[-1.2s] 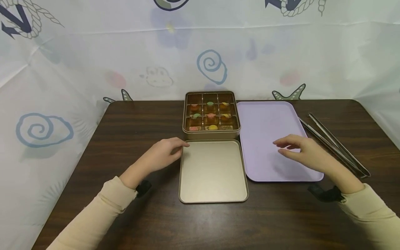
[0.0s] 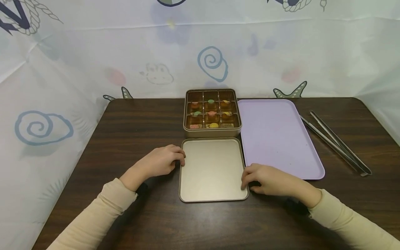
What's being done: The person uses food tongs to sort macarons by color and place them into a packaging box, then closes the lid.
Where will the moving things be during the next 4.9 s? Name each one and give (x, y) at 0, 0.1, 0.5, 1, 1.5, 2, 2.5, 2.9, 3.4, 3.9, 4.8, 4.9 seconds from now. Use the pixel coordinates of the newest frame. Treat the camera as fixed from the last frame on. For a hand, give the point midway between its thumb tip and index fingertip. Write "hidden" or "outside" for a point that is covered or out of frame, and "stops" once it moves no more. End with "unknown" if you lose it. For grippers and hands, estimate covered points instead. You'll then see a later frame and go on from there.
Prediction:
square gold tin lid: (213, 169) (213, 170) (211, 162) (218, 140) (218, 125) (217, 113) (218, 98) (218, 97) (216, 98) (213, 104) stops
left hand: (173, 163) (173, 163) (172, 156) (172, 138) (177, 131) (175, 118) (178, 103) (196, 112) (197, 112) (196, 116) (193, 110) (192, 108)
right hand: (241, 189) (242, 190) (245, 178) (250, 152) (245, 133) (249, 118) (247, 103) (236, 111) (231, 108) (226, 113) (226, 107) (226, 107)

